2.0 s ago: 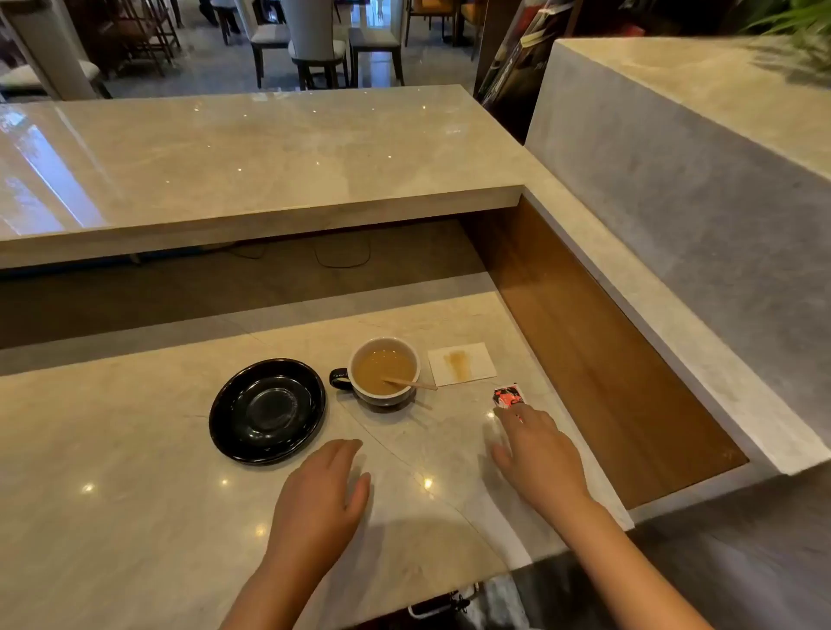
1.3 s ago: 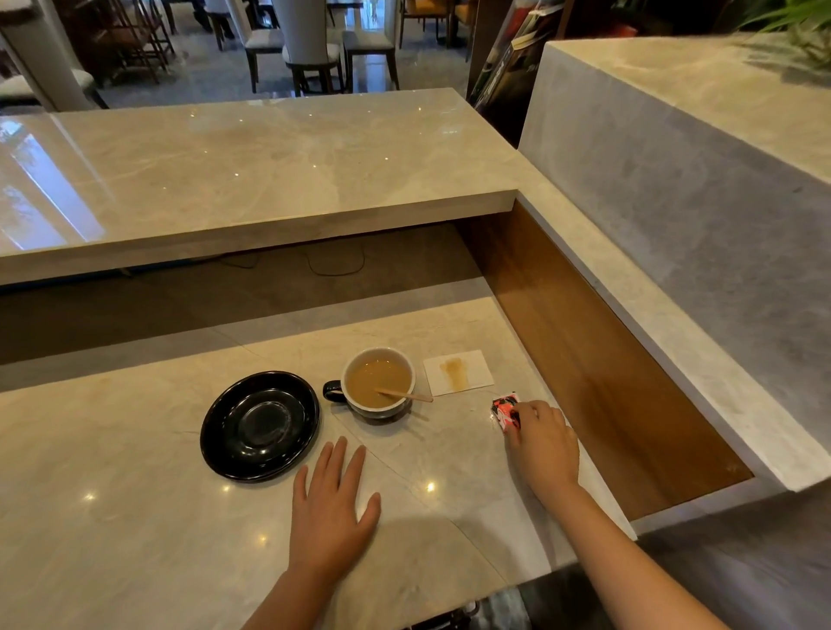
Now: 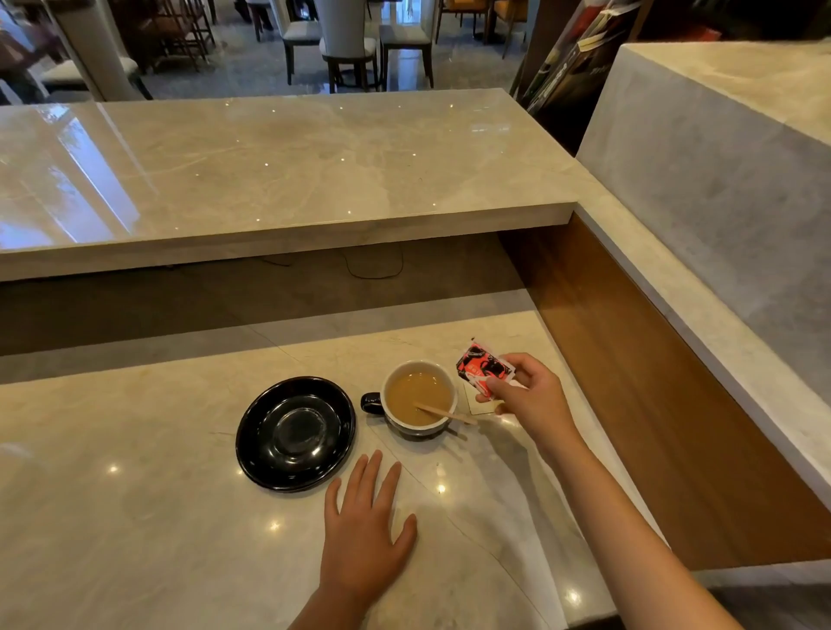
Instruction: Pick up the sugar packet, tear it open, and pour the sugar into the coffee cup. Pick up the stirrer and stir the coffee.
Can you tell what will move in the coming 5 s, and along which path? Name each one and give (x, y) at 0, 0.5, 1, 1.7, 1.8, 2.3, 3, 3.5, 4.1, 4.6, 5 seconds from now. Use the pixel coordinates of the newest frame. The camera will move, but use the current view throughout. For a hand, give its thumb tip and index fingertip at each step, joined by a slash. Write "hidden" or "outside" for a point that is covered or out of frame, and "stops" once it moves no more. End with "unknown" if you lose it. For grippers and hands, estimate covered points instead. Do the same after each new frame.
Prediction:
red and black sugar packet: (484, 370) (445, 361) (461, 361) (478, 363) (482, 378) (554, 441) (565, 456) stops
wooden stirrer: (445, 414) (445, 414) (445, 414) (445, 414) (445, 414) (445, 414) (445, 414) (445, 414) (439, 410) (437, 383) (445, 418)
right hand: (488, 380)/(491, 368) (453, 366)/(449, 351) (472, 367)/(466, 366) (493, 373)/(486, 369) (497, 383)/(487, 376) (573, 445)/(562, 445) (583, 453)/(582, 448) (478, 429)/(483, 395) (450, 412)/(448, 411) (450, 383)/(444, 378) (464, 409)/(455, 410)

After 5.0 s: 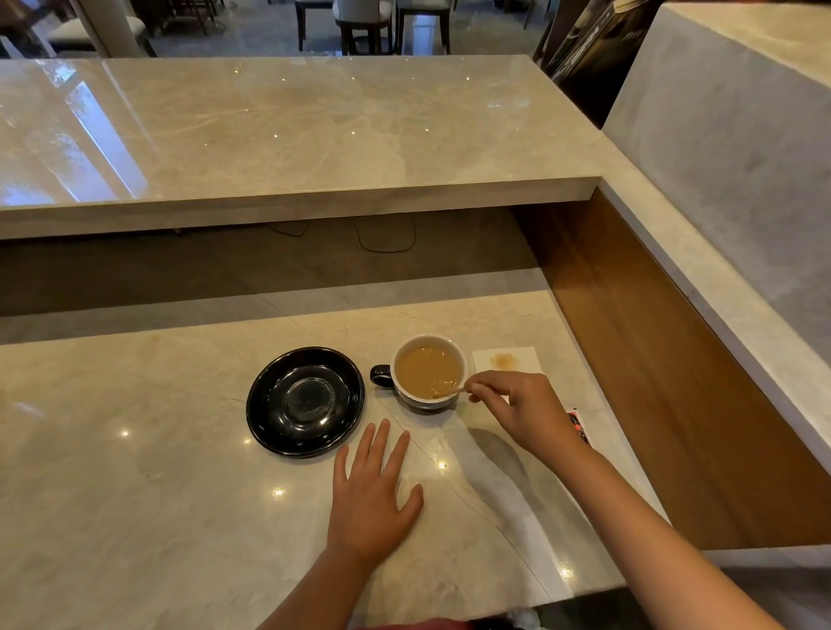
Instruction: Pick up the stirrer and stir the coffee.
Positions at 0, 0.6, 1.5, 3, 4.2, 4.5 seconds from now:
wooden stirrer: (454, 392) (458, 367) (446, 355) (457, 386) (458, 389) (479, 382)
right hand: (475, 384)/(465, 384) (470, 367)/(466, 370) (464, 346)/(459, 346) (472, 374)/(464, 375) (481, 381)/(470, 388) (528, 367)/(511, 373)

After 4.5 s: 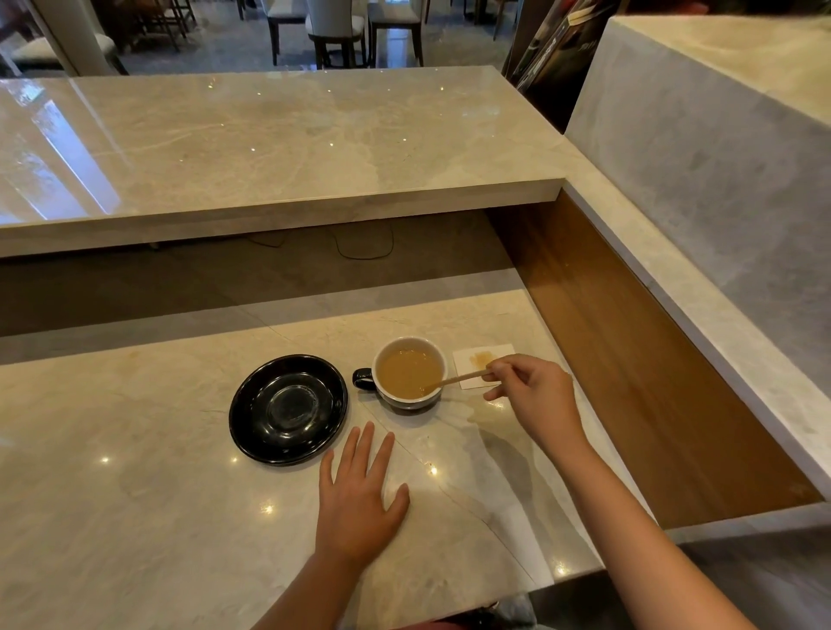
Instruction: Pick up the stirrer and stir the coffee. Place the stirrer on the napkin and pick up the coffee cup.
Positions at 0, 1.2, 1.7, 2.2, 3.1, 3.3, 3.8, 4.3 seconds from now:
wooden stirrer: (458, 379) (493, 380) stops
black and white coffee cup: (409, 374) (409, 374) (409, 374) (409, 374) (405, 373) (402, 369) (312, 373) (275, 398)
right hand: (502, 361)/(487, 368) (515, 431)/(509, 415) (509, 444)/(505, 430) (411, 404)/(414, 343) (395, 408)/(382, 341) (389, 404)/(377, 337) (304, 410)/(282, 340) (275, 437)/(249, 373)

